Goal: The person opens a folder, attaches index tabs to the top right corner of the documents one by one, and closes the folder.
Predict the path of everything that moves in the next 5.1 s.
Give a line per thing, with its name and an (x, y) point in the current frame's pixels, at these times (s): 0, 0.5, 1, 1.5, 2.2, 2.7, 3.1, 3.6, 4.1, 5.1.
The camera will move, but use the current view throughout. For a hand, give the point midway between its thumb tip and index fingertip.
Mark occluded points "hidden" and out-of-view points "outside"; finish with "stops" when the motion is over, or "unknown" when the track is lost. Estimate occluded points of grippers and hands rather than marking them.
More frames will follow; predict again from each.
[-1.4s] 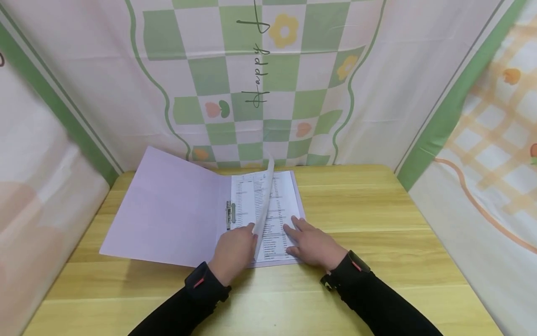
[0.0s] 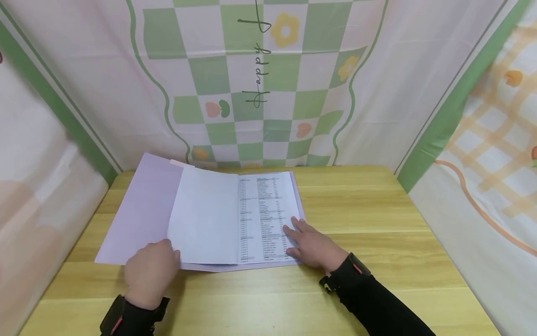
printed white sheet: (206, 215) (207, 211) (202, 208) (198, 203) (193, 200) (201, 198) (203, 210) stops
left hand: (178, 263) (212, 248) (252, 202) (245, 191) (245, 195) (248, 206) (249, 222) (249, 240) (247, 252) (242, 261)

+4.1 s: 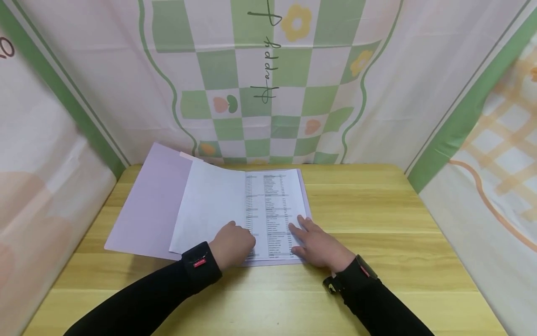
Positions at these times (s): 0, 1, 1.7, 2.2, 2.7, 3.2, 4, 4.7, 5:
pad of pink index tabs: hidden hidden (348, 275) (342, 272) (338, 264) (314, 254) (289, 258) (284, 252) (283, 252)
left hand: (253, 250) (247, 259) (249, 261) (249, 260) (246, 272) (283, 258) (301, 257) (297, 254) (296, 255)

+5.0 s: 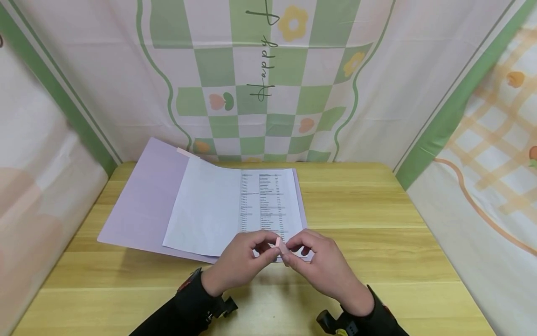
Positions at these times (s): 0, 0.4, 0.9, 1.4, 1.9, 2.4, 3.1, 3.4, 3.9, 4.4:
pink index tab: hidden hidden hidden (288, 252) (288, 249) (324, 237) (347, 234) stops
pad of pink index tabs: (280, 245) (283, 250) (283, 252) (284, 251) (283, 245) (277, 246) (324, 262) (336, 264) (355, 267) (354, 264)
left hand: (293, 248) (294, 255) (296, 256) (300, 255) (297, 250) (286, 244) (332, 264) (352, 269) (357, 279) (354, 283)
right hand: (292, 255) (295, 256) (297, 257) (299, 261) (301, 260) (336, 246) (360, 244) stops

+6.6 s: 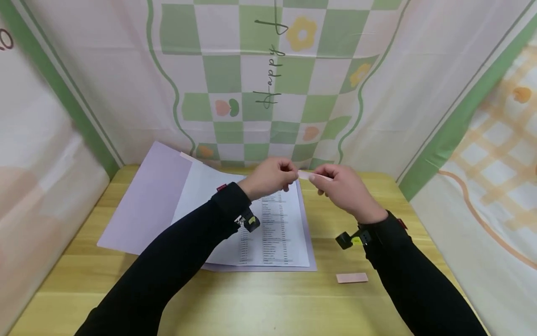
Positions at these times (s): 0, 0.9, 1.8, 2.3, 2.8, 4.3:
pink index tab: (306, 175) (299, 157) (294, 167) (292, 174) (297, 170) hidden
left hand: (306, 178) (297, 165) (291, 174) (291, 179) unknown
right hand: (319, 180) (305, 159) (302, 174) (303, 179) (303, 178) (307, 181)

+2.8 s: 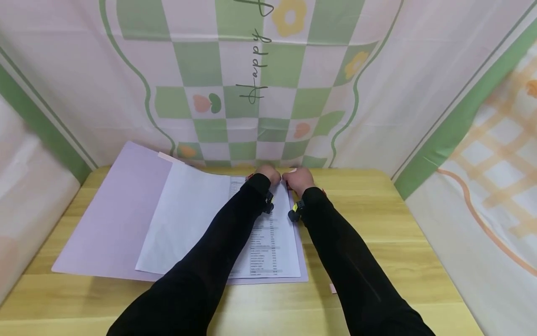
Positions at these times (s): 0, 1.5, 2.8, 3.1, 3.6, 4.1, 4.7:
right hand: (295, 179) (299, 182) (323, 190) (331, 196) (339, 215) (332, 237) (317, 259)

